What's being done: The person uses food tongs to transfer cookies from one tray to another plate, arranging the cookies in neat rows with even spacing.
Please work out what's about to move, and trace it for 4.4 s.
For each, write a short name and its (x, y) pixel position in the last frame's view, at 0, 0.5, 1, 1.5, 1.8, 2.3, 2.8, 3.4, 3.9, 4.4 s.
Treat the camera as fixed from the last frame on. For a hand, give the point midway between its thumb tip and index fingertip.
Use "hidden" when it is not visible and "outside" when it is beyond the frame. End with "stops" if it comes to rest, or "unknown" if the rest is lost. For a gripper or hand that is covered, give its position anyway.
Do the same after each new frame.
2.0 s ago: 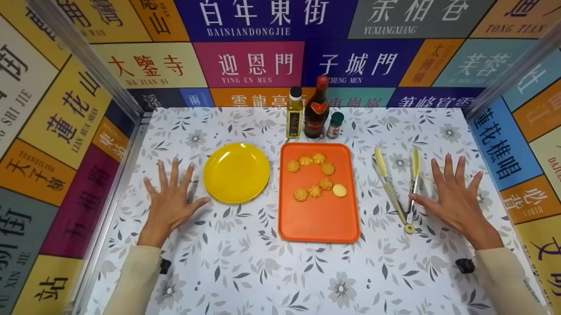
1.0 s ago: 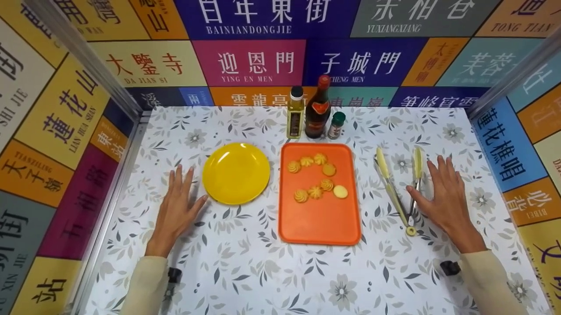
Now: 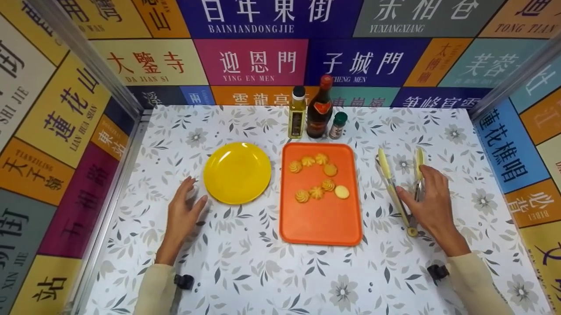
right hand: (414, 174) (413, 177) (414, 180) (413, 183) (412, 185) stops

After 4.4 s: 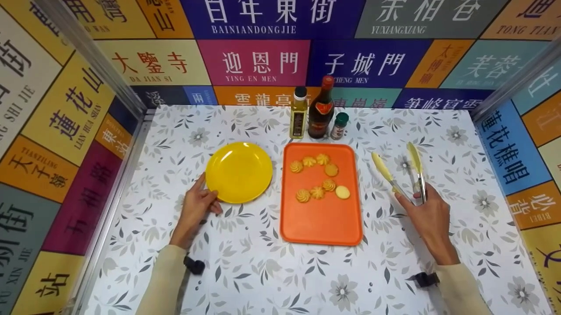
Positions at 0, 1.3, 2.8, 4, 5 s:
metal tongs with yellow tips: (408, 186) (403, 182) (391, 186) (383, 194) (379, 192)
right hand: (412, 189) (410, 188) (403, 186) (399, 194) (394, 191)

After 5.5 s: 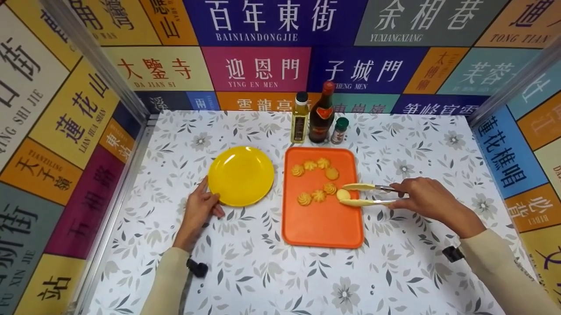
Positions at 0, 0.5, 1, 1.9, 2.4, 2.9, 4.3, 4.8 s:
metal tongs with yellow tips: (379, 195) (379, 196) (380, 195) (378, 197) (377, 197) (379, 196) (348, 177) (339, 170)
pale smooth round cookie: (343, 196) (343, 196) (343, 193) (341, 193) (341, 193) (343, 190) (315, 174) (305, 166)
right hand: (394, 194) (393, 197) (393, 195) (392, 197) (391, 198) (393, 196) (364, 178) (355, 170)

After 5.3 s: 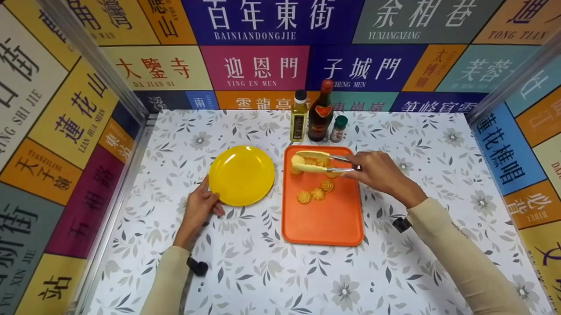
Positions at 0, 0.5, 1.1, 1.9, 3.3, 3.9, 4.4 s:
metal tongs with yellow tips: (330, 164) (321, 161) (312, 159) (297, 159) (272, 169) (262, 172) (254, 172)
pale smooth round cookie: (297, 161) (290, 159) (281, 157) (266, 160) (243, 175) (234, 178) (226, 178)
right hand: (347, 167) (340, 164) (331, 162) (310, 157) (287, 169) (276, 172) (266, 171)

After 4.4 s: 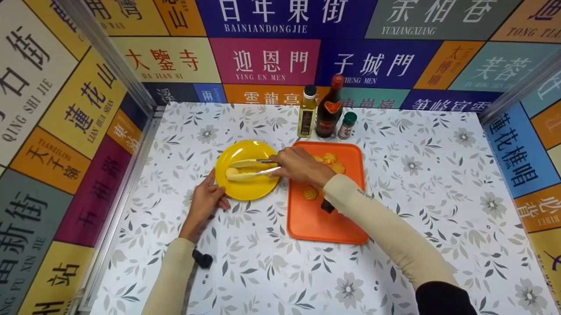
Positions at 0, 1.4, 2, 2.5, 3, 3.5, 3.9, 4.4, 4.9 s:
metal tongs with yellow tips: (261, 167) (258, 168) (265, 163) (279, 159) (292, 158) (311, 155) (328, 149) (344, 149) (354, 156)
right hand: (273, 166) (269, 167) (280, 162) (296, 161) (308, 158) (327, 155) (345, 151) (361, 151) (371, 159)

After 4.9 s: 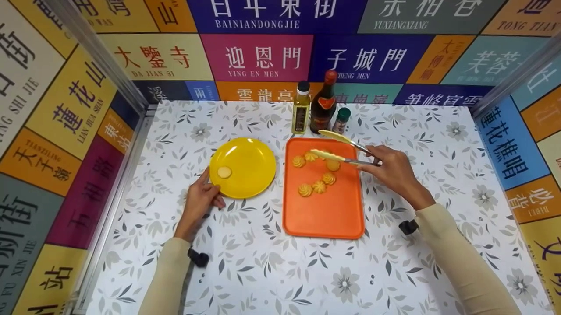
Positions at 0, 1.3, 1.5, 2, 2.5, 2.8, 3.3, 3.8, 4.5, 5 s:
metal tongs with yellow tips: (348, 151) (364, 169) (363, 170) (363, 170) (362, 171) (362, 169) (362, 167) (359, 165) (351, 165) (340, 163)
golden brown round cookie: (333, 165) (333, 165) (333, 165) (333, 165) (333, 163) (333, 162) (331, 158) (329, 157) (320, 157) (309, 158)
right hand: (365, 154) (380, 168) (379, 170) (379, 172) (379, 175) (380, 173) (378, 169) (376, 168) (367, 165) (356, 164)

